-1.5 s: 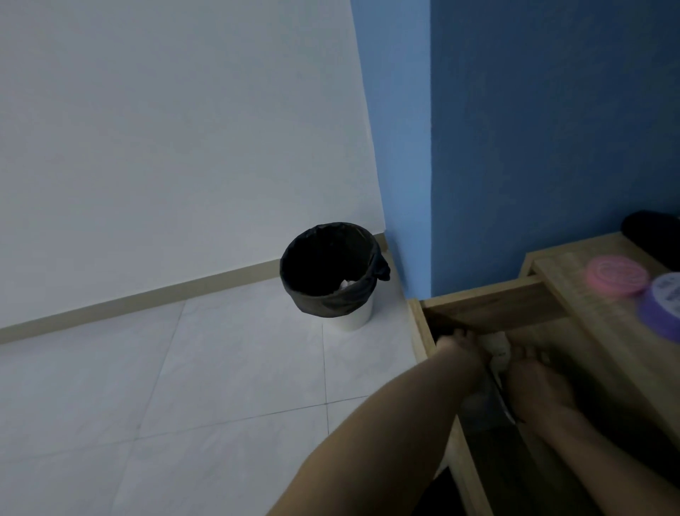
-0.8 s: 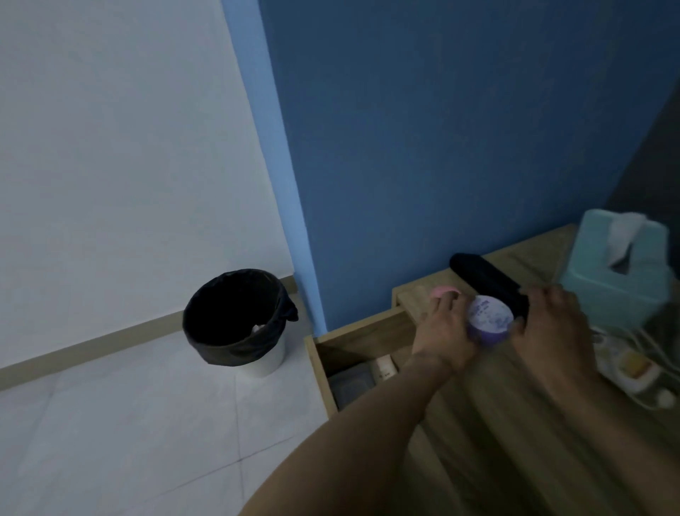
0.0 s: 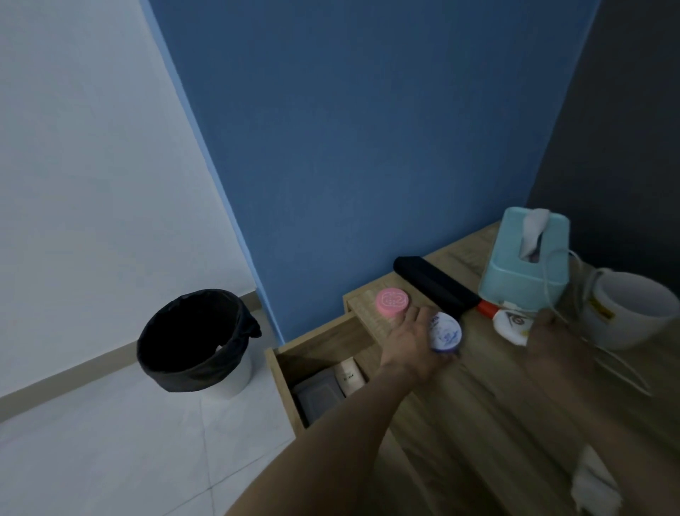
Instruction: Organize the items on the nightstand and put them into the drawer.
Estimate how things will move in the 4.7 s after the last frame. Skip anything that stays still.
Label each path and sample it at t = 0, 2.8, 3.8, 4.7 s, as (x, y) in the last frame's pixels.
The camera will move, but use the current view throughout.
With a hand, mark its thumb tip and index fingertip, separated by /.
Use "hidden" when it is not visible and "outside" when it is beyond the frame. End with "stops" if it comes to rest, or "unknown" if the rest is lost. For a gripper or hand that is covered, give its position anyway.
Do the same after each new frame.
purple round jar: (443, 333) hidden (347, 475) (347, 475)
black pouch: (436, 285) (436, 285) (425, 280) (378, 441)
white bottle with red cap: (513, 325) (364, 464) (386, 467) (386, 467)
left hand: (455, 353)/(434, 308) (346, 472)/(335, 446) (403, 309)/(403, 294) (386, 492)/(374, 451)
right hand: (517, 350)/(541, 323) (365, 455)/(372, 447) (431, 304)/(448, 286) (381, 470)/(411, 430)

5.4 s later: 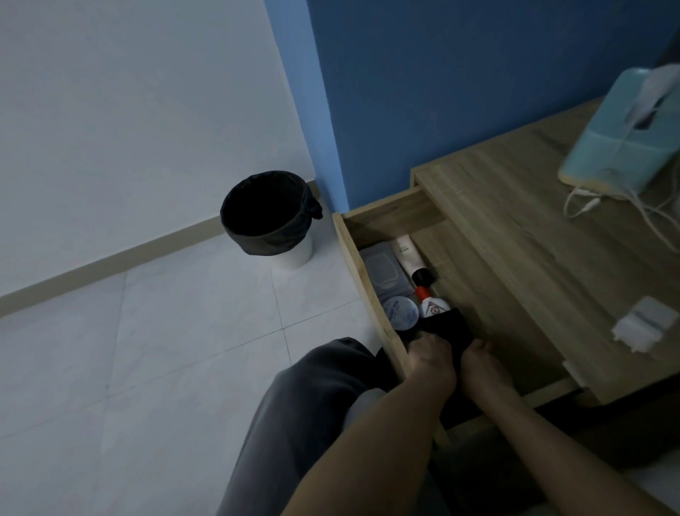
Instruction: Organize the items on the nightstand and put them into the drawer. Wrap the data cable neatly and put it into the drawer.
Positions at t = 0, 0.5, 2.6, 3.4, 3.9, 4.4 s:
black pouch: (446, 335) (465, 377) (465, 377) hidden hidden hidden
white data cable: (629, 199) (629, 199) (629, 199) (629, 199) (622, 188) outside
left hand: (431, 360)/(427, 350) (448, 307)/(444, 281) (418, 292)/(419, 253) (538, 270)/(550, 241) (567, 254)/(557, 223) outside
right hand: (465, 362)/(482, 344) (463, 303)/(461, 286) (408, 334)/(397, 303) (624, 248)/(646, 217) (662, 214)/(645, 220) outside

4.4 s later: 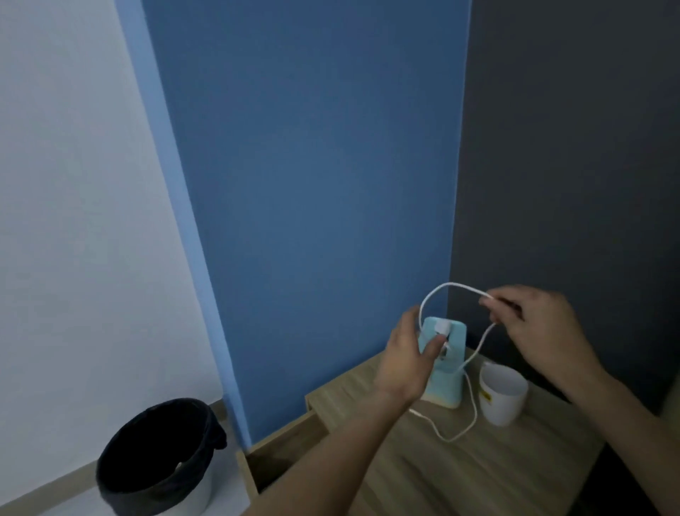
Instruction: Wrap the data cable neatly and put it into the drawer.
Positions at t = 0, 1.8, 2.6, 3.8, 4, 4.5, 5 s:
white data cable: (467, 340) outside hidden hidden hidden hidden outside

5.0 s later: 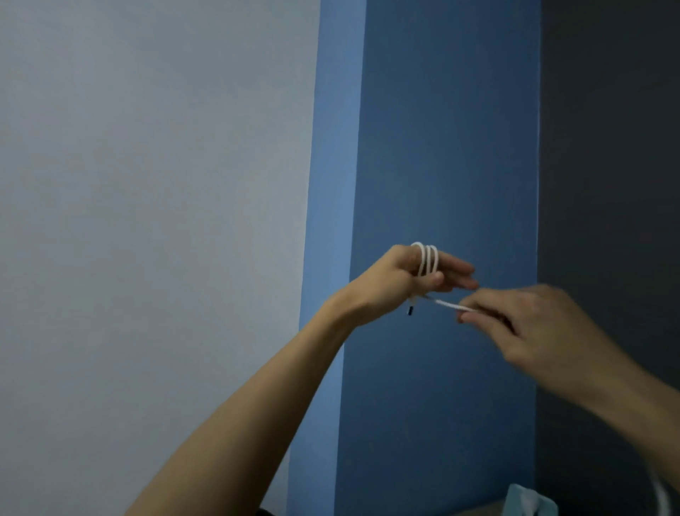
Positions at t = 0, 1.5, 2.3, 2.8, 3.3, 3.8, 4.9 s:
white data cable: (426, 266) (458, 302) (444, 261) (436, 278) (463, 298) (436, 273) (451, 302)
left hand: (441, 283)/(465, 278) (465, 324)/(487, 323) (466, 283)/(490, 246) (451, 295)/(474, 292) (478, 318)/(504, 304) (453, 280)/(466, 274) (450, 265)/(439, 314)
right hand: (461, 312)/(460, 324) (470, 317)/(488, 317) (446, 315)/(440, 333) (460, 297)/(464, 321) (473, 269)/(470, 279) (448, 325)/(433, 329) (498, 264)/(481, 291)

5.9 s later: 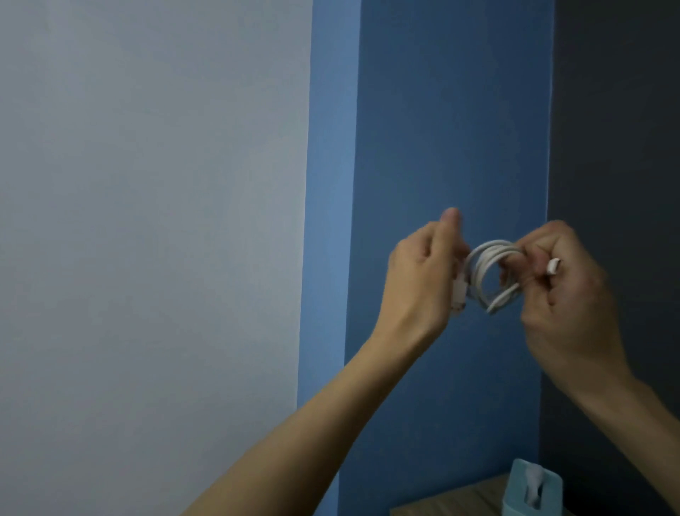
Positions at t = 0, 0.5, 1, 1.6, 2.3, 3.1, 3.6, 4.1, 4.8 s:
white data cable: (493, 275) (483, 273) (477, 271) (483, 275) (487, 274) (451, 291) (446, 289) (458, 280) (448, 271)
left hand: (463, 212)/(472, 268) (475, 240)/(466, 277) (459, 232)/(471, 269) (473, 242)/(468, 267) (469, 245)/(467, 261) (445, 266)/(450, 276) (441, 263)/(452, 267) (447, 255)/(459, 256) (437, 243)/(446, 252)
right hand: (514, 245)/(515, 265) (534, 229)/(517, 256) (493, 250)/(473, 242) (469, 272)/(504, 232) (545, 239)/(541, 215) (525, 252)/(495, 264) (471, 292)/(455, 286) (451, 289)/(480, 269) (515, 273)/(491, 259)

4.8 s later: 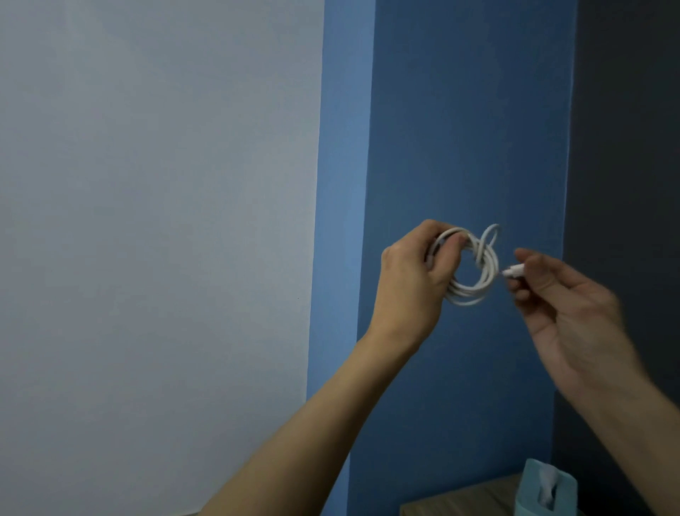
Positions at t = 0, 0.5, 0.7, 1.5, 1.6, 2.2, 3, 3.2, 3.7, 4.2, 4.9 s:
white data cable: (467, 265) (457, 267) (474, 278) (475, 292) (476, 292) (466, 280) (439, 319) (439, 319) (430, 319) (429, 322) (421, 317)
left hand: (456, 236)/(465, 245) (447, 243)/(457, 250) (463, 249)/(471, 255) (482, 282)/(488, 272) (478, 282)/(483, 274) (457, 269)/(451, 258) (391, 257)/(387, 251) (394, 247)/(397, 242) (422, 302)/(428, 289) (422, 301)/(433, 296) (415, 293)/(425, 292)
right hand: (542, 267)/(515, 253) (618, 217)/(596, 235) (507, 244)/(495, 252) (464, 274)/(473, 306) (465, 270)/(473, 304) (477, 256)/(463, 275) (460, 303)/(432, 315) (447, 301)/(439, 323) (438, 298)/(421, 312) (464, 260)/(449, 293) (459, 303)/(442, 317)

